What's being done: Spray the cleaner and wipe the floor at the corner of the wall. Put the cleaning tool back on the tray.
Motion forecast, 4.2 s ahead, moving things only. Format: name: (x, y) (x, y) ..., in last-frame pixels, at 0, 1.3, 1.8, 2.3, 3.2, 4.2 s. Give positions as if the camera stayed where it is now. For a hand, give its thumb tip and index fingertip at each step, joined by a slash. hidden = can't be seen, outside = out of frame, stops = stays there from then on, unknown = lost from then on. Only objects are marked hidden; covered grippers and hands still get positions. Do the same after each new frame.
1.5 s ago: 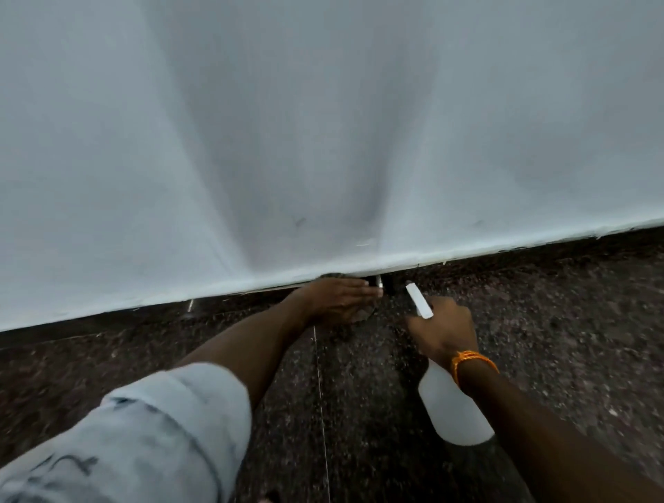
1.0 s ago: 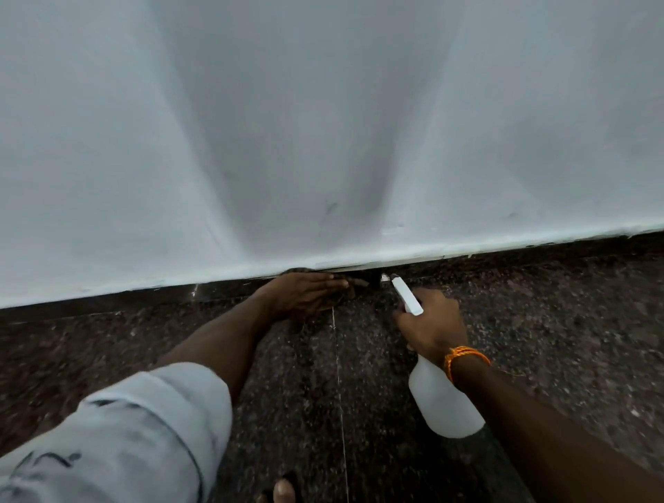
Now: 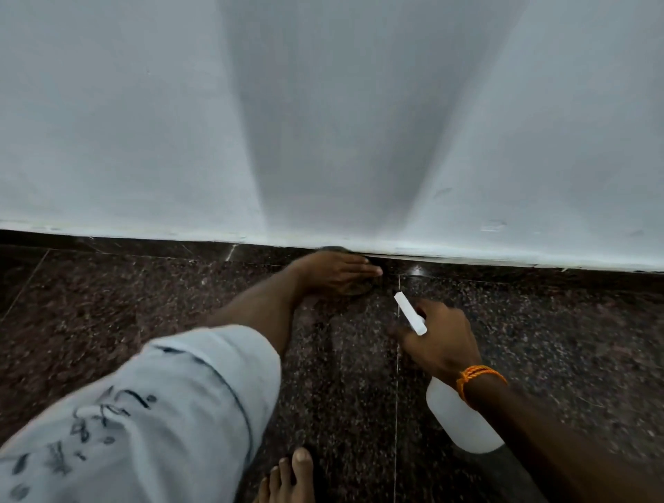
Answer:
white spray bottle: (454, 399) (378, 355) (360, 337) (319, 314) (347, 311) (127, 446)
green striped cloth: (342, 272) (233, 275) (221, 280) (209, 285) (185, 243) outside
left hand: (348, 278)/(366, 285) (234, 276)/(239, 266) unknown
right hand: (403, 329)/(415, 330) (308, 310)/(328, 311) (298, 294)/(313, 296) (252, 278)/(267, 279) (279, 274)/(288, 273) outside/(20, 400)

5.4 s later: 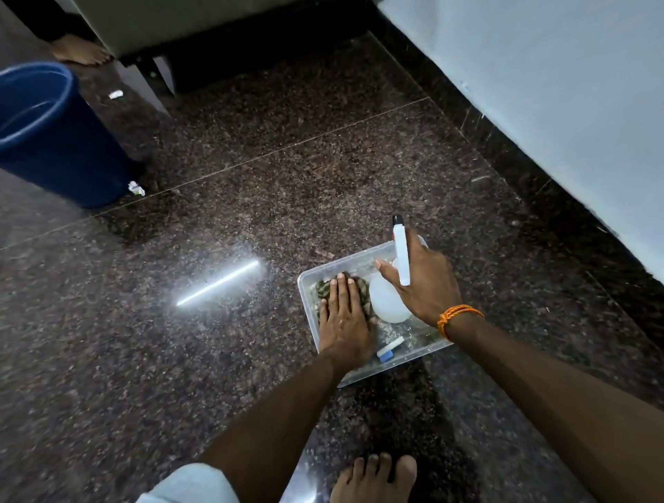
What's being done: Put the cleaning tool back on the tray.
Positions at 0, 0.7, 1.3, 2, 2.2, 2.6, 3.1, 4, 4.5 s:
white spray bottle: (392, 290) (398, 293) (583, 216) hidden hidden hidden hidden hidden hidden
green striped cloth: (342, 296) (343, 306) (437, 179) hidden hidden hidden hidden hidden hidden
clear plastic tray: (376, 311) (383, 311) (484, 255) hidden hidden hidden hidden hidden hidden
small blue and white brush: (389, 349) (389, 349) (497, 324) hidden hidden hidden hidden hidden hidden
left hand: (374, 316)/(349, 279) (323, 325)/(315, 325) (359, 161)/(342, 171) unknown
right hand: (378, 258)/(400, 229) (440, 288)/(448, 274) outside unknown

